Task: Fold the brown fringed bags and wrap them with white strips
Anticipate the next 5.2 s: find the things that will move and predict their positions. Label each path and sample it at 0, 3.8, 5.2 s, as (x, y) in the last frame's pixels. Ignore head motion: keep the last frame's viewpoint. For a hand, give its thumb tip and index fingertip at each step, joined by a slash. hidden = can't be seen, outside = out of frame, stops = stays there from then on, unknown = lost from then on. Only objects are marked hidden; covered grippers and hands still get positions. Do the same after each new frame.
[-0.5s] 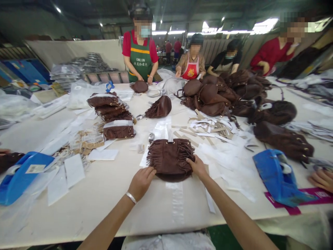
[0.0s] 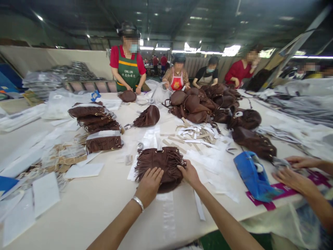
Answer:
white rectangular sheet: (46, 193) (183, 194) (165, 188)
right hand: (179, 165)/(181, 160) (184, 204)/(177, 196) (164, 187)/(165, 191)

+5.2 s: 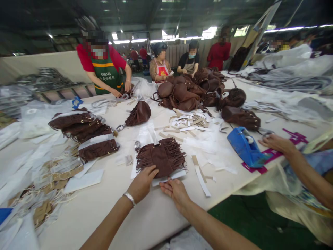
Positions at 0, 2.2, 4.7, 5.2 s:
brown fringed bag: (160, 158) (160, 153) (162, 146) (160, 159)
right hand: (168, 177)/(170, 181) (164, 159)/(162, 151) (173, 156)/(176, 145) (174, 147)/(172, 142)

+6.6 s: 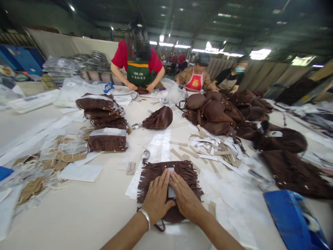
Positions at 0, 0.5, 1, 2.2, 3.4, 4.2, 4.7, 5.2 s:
brown fringed bag: (169, 187) (170, 189) (172, 191) (173, 189) (173, 189) (174, 196) stops
long translucent white strip: hidden outside outside outside outside outside outside (177, 221)
left hand: (172, 200)/(169, 174) (174, 202)/(175, 179) (176, 211)/(176, 182) (171, 221)/(180, 189) (175, 222)/(181, 190) (174, 233)/(183, 200) (174, 234)/(184, 201) (175, 236)/(181, 201)
right hand: (180, 198)/(169, 181) (182, 208)/(173, 195) outside outside outside outside outside (186, 227)/(183, 231)

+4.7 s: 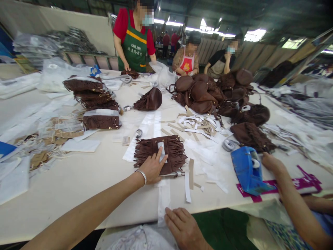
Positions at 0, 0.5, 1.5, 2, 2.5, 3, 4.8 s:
long translucent white strip: (164, 201) (160, 168) hidden hidden hidden (160, 158) (160, 150)
right hand: (171, 225)/(165, 219) (166, 163)/(164, 166) unknown

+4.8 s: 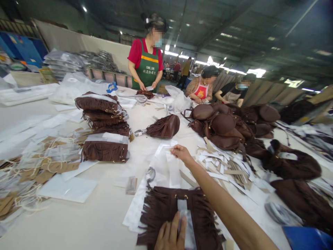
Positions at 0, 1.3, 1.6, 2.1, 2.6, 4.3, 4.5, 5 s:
brown fringed bag: (180, 219) (183, 227) (184, 227) (185, 230) (187, 232) outside outside outside
long translucent white strip: (186, 226) (190, 237) (191, 237) (193, 240) (196, 243) outside outside outside
left hand: (185, 237)/(185, 218) (186, 249)/(189, 224) outside/(189, 227) unknown
right hand: (170, 149)/(172, 151) (200, 174)/(197, 173) (199, 173)/(197, 170) (195, 177)/(193, 175) (189, 175)/(186, 166) (182, 187)/(183, 188) (183, 190)/(182, 190) (186, 193)/(185, 194)

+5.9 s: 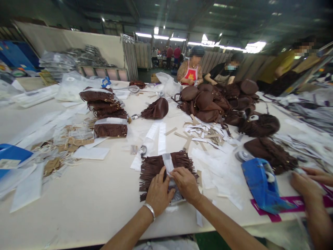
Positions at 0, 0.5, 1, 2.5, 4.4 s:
right hand: (173, 176)/(170, 175) (174, 172)/(172, 172) (174, 175)/(173, 176) (172, 184)/(175, 183) unknown

